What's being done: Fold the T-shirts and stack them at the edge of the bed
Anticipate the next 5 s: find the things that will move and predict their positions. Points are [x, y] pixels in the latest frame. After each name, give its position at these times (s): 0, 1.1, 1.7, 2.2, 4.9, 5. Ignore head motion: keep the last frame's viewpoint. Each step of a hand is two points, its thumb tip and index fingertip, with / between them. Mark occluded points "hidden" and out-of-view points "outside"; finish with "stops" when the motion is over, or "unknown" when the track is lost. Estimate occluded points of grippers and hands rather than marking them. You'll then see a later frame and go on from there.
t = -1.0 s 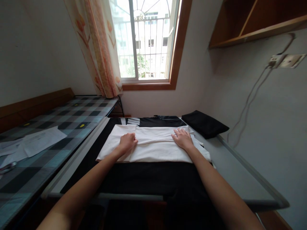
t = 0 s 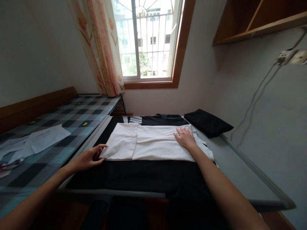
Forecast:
white T-shirt: [153, 142] [152, 143] [152, 143] [153, 142] [144, 143] [143, 143]
left hand: [104, 159]/[108, 148] [118, 135]/[119, 130] [134, 139]/[133, 131] [147, 143]/[146, 134] stops

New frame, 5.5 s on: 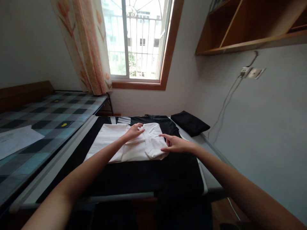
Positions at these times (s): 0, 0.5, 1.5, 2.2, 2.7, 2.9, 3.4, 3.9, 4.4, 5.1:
white T-shirt: [130, 144] [132, 143] [128, 144] [126, 143] [126, 143] [126, 143] [124, 143] [123, 144] [124, 143] [126, 144]
right hand: [161, 150]/[158, 136] [167, 153]/[164, 141] [144, 154]/[143, 154] [141, 155]/[140, 155] [158, 153]/[155, 150] [157, 154]/[154, 154] [158, 156]/[155, 154] stops

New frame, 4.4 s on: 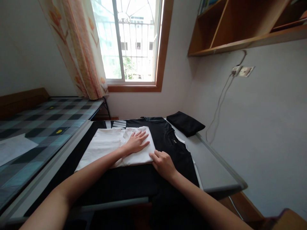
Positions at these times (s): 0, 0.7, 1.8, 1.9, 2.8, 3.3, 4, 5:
left hand: [149, 142]/[150, 136] [127, 141]/[126, 139] [121, 143]/[122, 140] [121, 142]/[122, 140] [125, 141]/[124, 140] [124, 143]/[125, 139] [123, 153]/[123, 146] [124, 158]/[124, 150]

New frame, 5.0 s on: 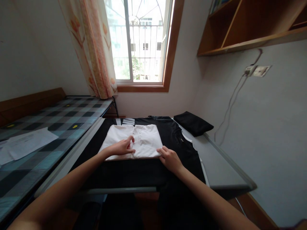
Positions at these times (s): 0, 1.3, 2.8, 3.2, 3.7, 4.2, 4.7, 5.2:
left hand: [134, 152]/[134, 145] [133, 141]/[133, 136] [144, 137]/[144, 132] [145, 126]/[143, 127] [153, 124]/[149, 127] [157, 124]/[156, 127] [157, 140]/[154, 133] [155, 142]/[153, 134]

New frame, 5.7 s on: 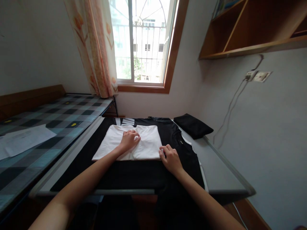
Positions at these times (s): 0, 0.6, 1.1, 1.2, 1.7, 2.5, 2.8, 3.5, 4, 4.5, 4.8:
white T-shirt: [130, 142] [130, 142] [130, 142] [132, 143] [132, 142] [152, 140] [139, 141] stops
left hand: [140, 137]/[140, 138] [144, 140]/[144, 141] [124, 133]/[123, 130] [116, 132]/[112, 129] [111, 134]/[106, 138] [129, 139]/[130, 134] [128, 135]/[128, 132] [129, 135]/[126, 140] [130, 132]/[126, 130] [127, 155]/[129, 151] [126, 155]/[128, 155]
right hand: [160, 151]/[159, 150] [160, 152]/[159, 150] [161, 143]/[161, 143] [159, 139]/[160, 140] [155, 136]/[157, 139] [170, 127]/[171, 128] [140, 127]/[142, 125] [151, 132]/[152, 131] [149, 136]/[150, 132] [148, 160]/[148, 160] [147, 156]/[146, 157]

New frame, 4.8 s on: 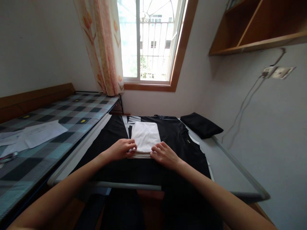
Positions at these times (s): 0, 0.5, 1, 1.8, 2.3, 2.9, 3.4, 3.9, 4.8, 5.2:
left hand: [134, 151]/[136, 152] [134, 155]/[134, 156] [136, 138]/[133, 140] [137, 125]/[136, 124] [151, 139]/[150, 130] [139, 130]/[137, 127] [139, 132]/[132, 137] [138, 132]/[132, 136] [149, 142]/[147, 133] [141, 135]/[141, 130]
right hand: [154, 154]/[153, 154] [158, 155]/[158, 156] [158, 145]/[159, 148] [155, 138]/[154, 136] [155, 135]/[153, 133] [156, 134]/[154, 131] [156, 136]/[155, 134] [154, 137]/[154, 134] [154, 139]/[153, 131] [155, 137]/[156, 135]

